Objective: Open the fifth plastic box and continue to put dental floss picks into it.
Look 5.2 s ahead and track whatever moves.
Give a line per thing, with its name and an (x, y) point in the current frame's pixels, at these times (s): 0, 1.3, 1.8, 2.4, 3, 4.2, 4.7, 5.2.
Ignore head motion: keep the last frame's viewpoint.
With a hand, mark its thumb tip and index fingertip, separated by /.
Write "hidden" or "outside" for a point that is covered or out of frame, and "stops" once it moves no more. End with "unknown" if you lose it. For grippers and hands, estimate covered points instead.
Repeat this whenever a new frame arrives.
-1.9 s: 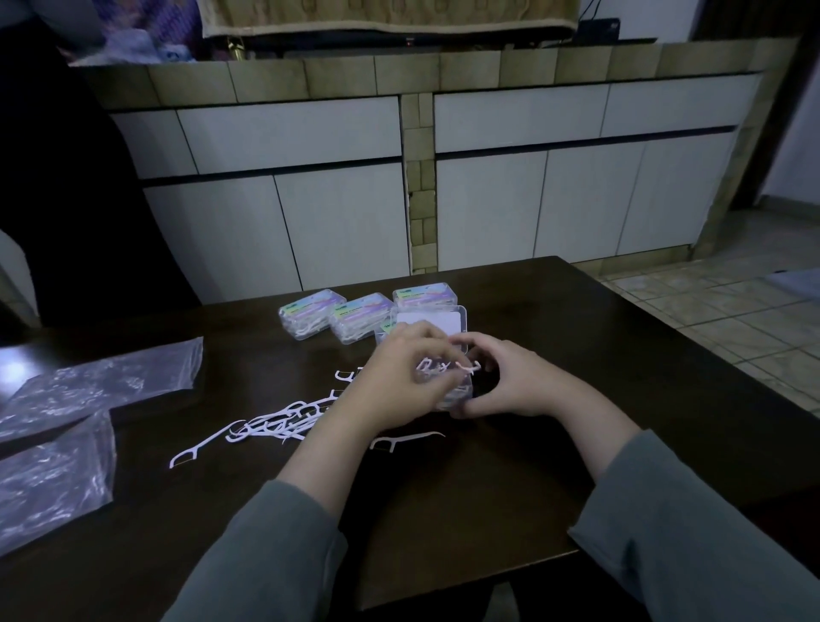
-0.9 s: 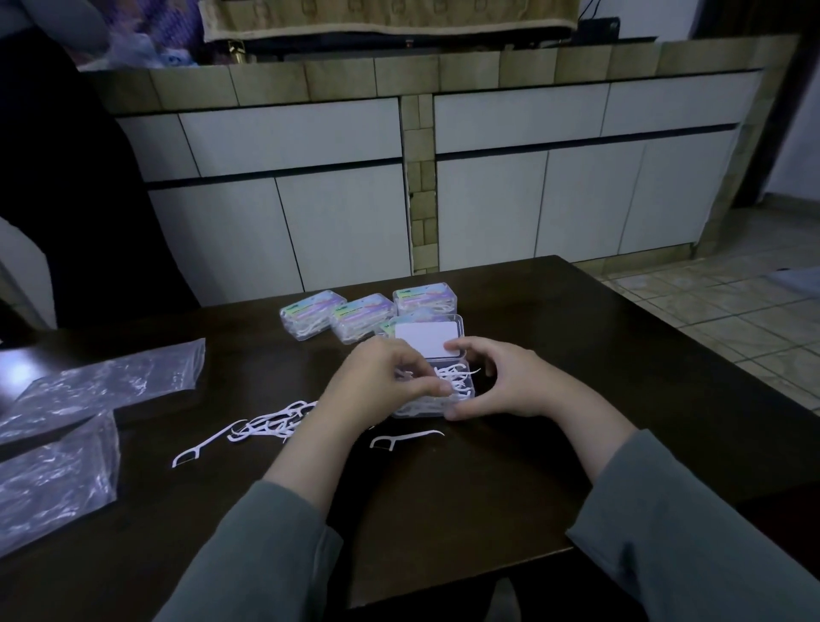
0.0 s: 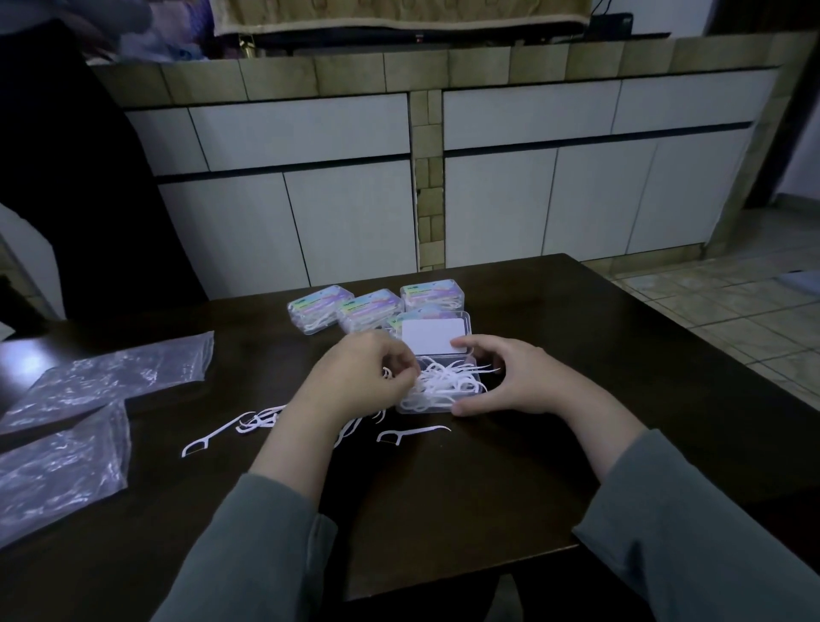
bunch of white dental floss picks: (266, 418) (266, 418) (266, 418) (266, 418) (266, 418) (266, 418) (311, 422) (284, 421)
left hand: (417, 369)/(420, 373) (427, 364)/(435, 366) (461, 361)/(446, 332) (469, 366)/(470, 360) (417, 359)/(402, 353) (434, 369)/(432, 369) (256, 418)/(281, 391) (280, 396)/(290, 396)
right hand: (449, 404)/(448, 337) (449, 407)/(447, 339) (449, 407)/(447, 340) (450, 409)/(448, 337) (449, 405)/(450, 337) (449, 406)/(451, 336) (371, 413)/(371, 403) (334, 403)/(328, 401)

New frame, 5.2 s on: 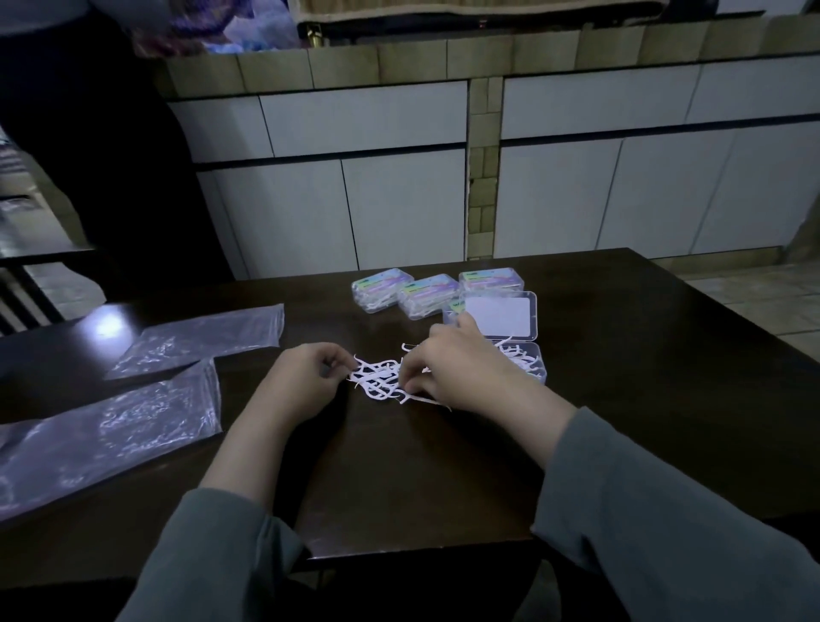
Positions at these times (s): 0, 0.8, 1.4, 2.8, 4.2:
clear plastic floss pick box with hinged lid: (510, 346) (510, 346) (510, 346) (522, 349) (516, 325)
bunch of white dental floss picks: (378, 378) (402, 365) (406, 352) (515, 354) hidden
left hand: (348, 366)/(358, 366) (385, 359)/(385, 351) (372, 337)/(375, 331) (503, 354)/(503, 338) (566, 347)/(565, 346)
right hand: (401, 375)/(394, 374) (414, 357)/(416, 349) (418, 328)/(418, 321) (520, 383)/(513, 333) (530, 392)/(526, 349)

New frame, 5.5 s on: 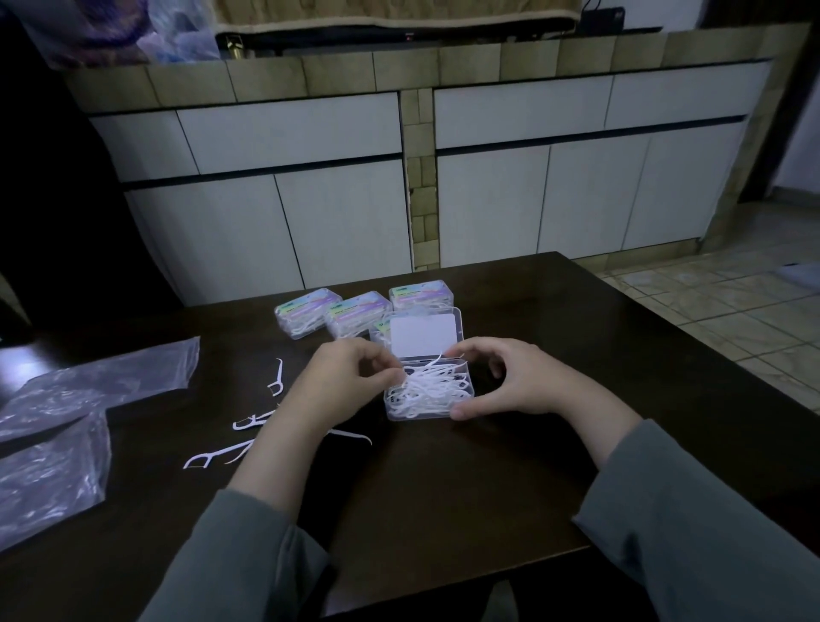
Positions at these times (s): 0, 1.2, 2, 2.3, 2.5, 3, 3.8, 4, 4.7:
small bunch of white dental floss picks: (254, 426) (326, 403) (302, 407) (304, 392) (302, 394) (305, 385) (404, 375) (408, 371) (422, 378)
left hand: (405, 372)/(404, 373) (321, 423)/(314, 378) (278, 412)/(273, 415) (269, 397)/(267, 399) (268, 393)/(267, 398) (269, 370)/(271, 379) (389, 329)/(386, 338) (400, 333)/(400, 344) (429, 377)/(426, 362)
right hand: (448, 412)/(439, 353) (327, 428)/(333, 373) (321, 391)/(332, 382) (334, 384)/(334, 381) (341, 397)/(341, 372) (318, 382)/(323, 374) (405, 373)/(415, 359) (434, 346)/(447, 335) (429, 412)/(437, 346)

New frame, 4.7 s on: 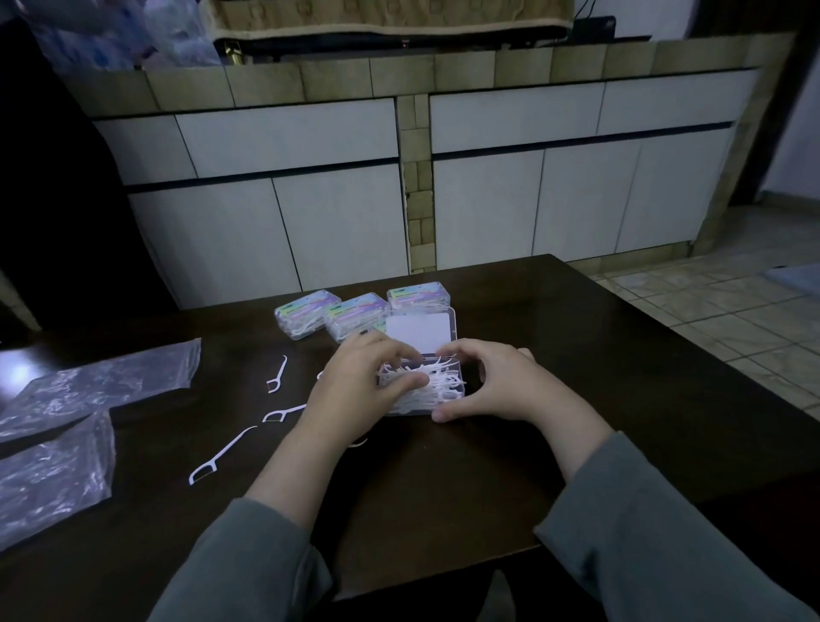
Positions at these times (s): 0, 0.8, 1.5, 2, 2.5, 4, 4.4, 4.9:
clear plastic floss pick box with hinged lid: (425, 378) (418, 380) (418, 379) (423, 362) (420, 379) (418, 365) stops
few white dental floss picks: (279, 414) (279, 414) (279, 414) (279, 414) (279, 414) (304, 408) (308, 387) (306, 386)
left hand: (428, 374)/(424, 360) (386, 368)/(380, 374) (386, 378)/(381, 386) (462, 383)/(463, 379) (405, 356)/(406, 342) (304, 415)/(308, 397) (301, 386)/(288, 355) (273, 380)/(264, 380)
right hand: (428, 409)/(435, 345) (426, 409)/(435, 345) (425, 408)/(436, 346) (429, 409)/(433, 348) (427, 410)/(435, 348) (337, 398)/(331, 374) (332, 389)/(330, 368) (346, 381)/(348, 377)

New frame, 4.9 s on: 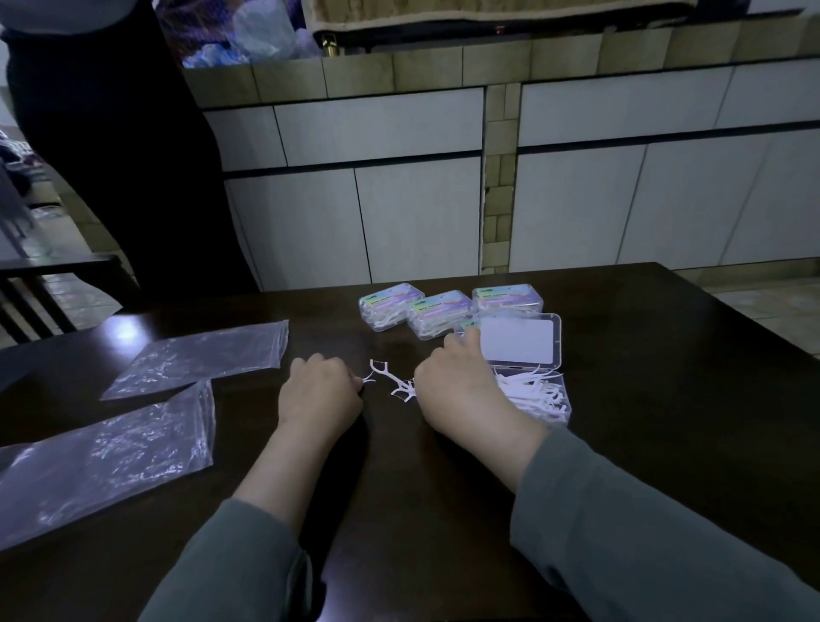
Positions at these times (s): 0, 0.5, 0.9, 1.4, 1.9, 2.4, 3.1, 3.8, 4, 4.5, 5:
clear plastic floss pick box with hinged lid: (525, 377) (525, 377) (525, 377) (525, 377) (525, 377) (525, 377) (531, 390) (520, 390) stops
few white dental floss picks: (395, 382) (387, 387) (401, 388) (401, 380) (491, 368) (519, 380) (531, 386) (519, 390) (519, 390) hidden hidden
left hand: (358, 370)/(348, 369) (343, 372)/(339, 362) (388, 381)/(391, 368) (382, 380)/(373, 379) (400, 348)/(400, 351) (498, 341)/(498, 352) (526, 375)/(526, 370) (474, 365)/(480, 359) (475, 357)/(480, 352) (511, 377)/(519, 369) (517, 411)/(519, 388)
right hand: (431, 381)/(431, 376) (422, 380)/(419, 372) (418, 372)/(419, 372) (425, 361)/(425, 362) (494, 338)/(493, 334) (527, 363)/(532, 350) (538, 418)/(545, 359) (536, 415)/(544, 357) (535, 421)/(544, 360) (536, 416)/(543, 360) (538, 415)/(542, 349)

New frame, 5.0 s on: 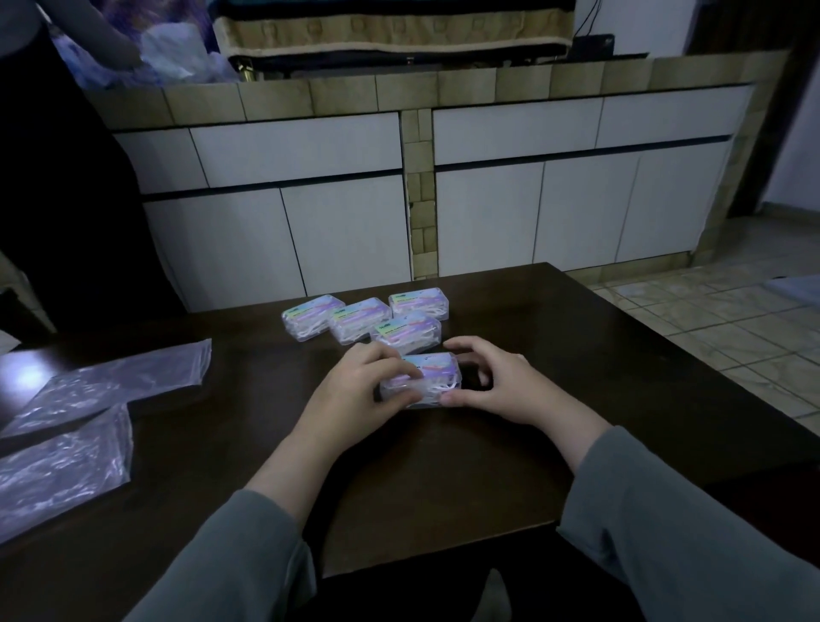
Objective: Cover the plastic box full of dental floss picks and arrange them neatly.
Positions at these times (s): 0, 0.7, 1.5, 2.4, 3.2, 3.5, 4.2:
clear plastic floss pick box with hinged lid: (422, 381) (417, 379) (419, 380) (414, 381) (372, 355) stops
closed floss pick box with pastel label: (313, 317) (313, 317) (313, 317) (313, 317) (311, 308) (267, 308) (222, 308)
closed floss pick box with pastel label: (360, 319) (360, 319) (360, 319) (360, 319) (347, 318) (324, 310) (272, 305)
left hand: (417, 395)/(419, 375) (413, 384)/(413, 365) (418, 400)/(409, 390) (388, 364)/(387, 372) (316, 315)/(312, 299) (263, 317)/(266, 301) (208, 329)/(228, 307)
right hand: (436, 396)/(440, 341) (436, 386)/(439, 330) (433, 390)/(430, 357) (420, 379)/(421, 349) (352, 328)/(348, 297) (323, 319)/(327, 296) (266, 317)/(280, 290)

